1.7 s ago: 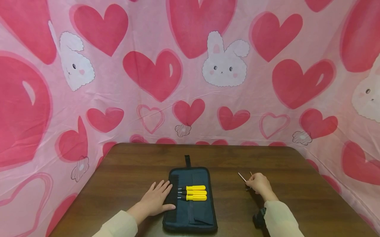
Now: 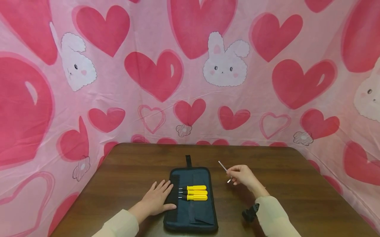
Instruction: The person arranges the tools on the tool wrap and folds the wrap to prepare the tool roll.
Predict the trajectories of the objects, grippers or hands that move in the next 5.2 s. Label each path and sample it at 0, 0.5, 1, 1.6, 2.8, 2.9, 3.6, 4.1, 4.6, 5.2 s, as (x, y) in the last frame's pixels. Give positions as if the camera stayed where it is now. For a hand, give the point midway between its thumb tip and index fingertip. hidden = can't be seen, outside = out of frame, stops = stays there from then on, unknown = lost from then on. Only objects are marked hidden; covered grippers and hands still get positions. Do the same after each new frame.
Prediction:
silver hex key: (224, 168) (215, 169) (206, 171) (198, 176) (188, 185) (188, 185) stops
right hand: (228, 175) (219, 175) (211, 176) (203, 179) (193, 186) (193, 186) (191, 187) (190, 187) (188, 186) (186, 187)

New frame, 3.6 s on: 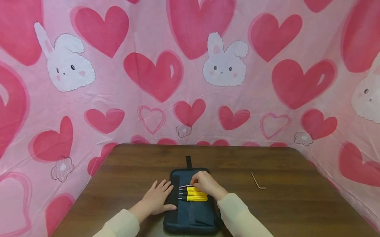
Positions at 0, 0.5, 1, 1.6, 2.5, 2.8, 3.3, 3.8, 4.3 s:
right hand: (192, 188) (190, 188) (188, 187) (186, 188) (199, 181) (206, 178) (221, 174) (237, 174) (250, 177)

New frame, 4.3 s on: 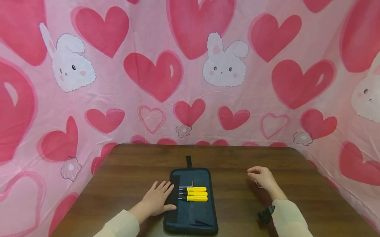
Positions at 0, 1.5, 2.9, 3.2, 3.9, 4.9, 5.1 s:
gold hex key: (258, 185) (255, 179) (242, 166) (232, 164) (219, 163) (188, 179) (187, 181)
right hand: (249, 175) (260, 187) (248, 173) (239, 170) (224, 169) (193, 183) (192, 185)

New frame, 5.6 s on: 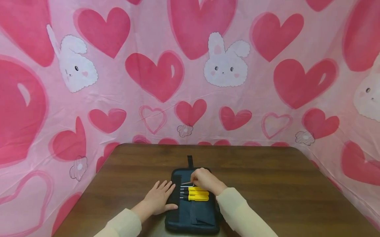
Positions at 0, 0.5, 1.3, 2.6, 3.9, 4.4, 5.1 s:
right hand: (192, 186) (191, 185) (189, 186) (184, 186) (193, 179) (201, 195) (209, 221)

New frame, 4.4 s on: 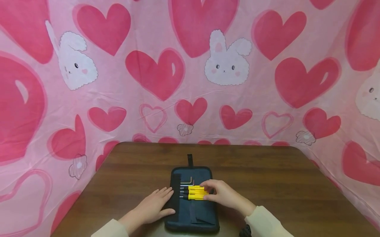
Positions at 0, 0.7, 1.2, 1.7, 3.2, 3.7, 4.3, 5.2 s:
dark blue fabric tool wrap: (192, 199) (192, 199) (192, 199) (192, 195) (193, 188) (192, 187) (192, 187) (192, 184)
left hand: (175, 205) (173, 220) (172, 221) (172, 218) (174, 189) (174, 198) (175, 203) (175, 194)
right hand: (201, 194) (209, 220) (210, 225) (211, 220) (210, 192) (208, 187) (208, 200) (211, 192)

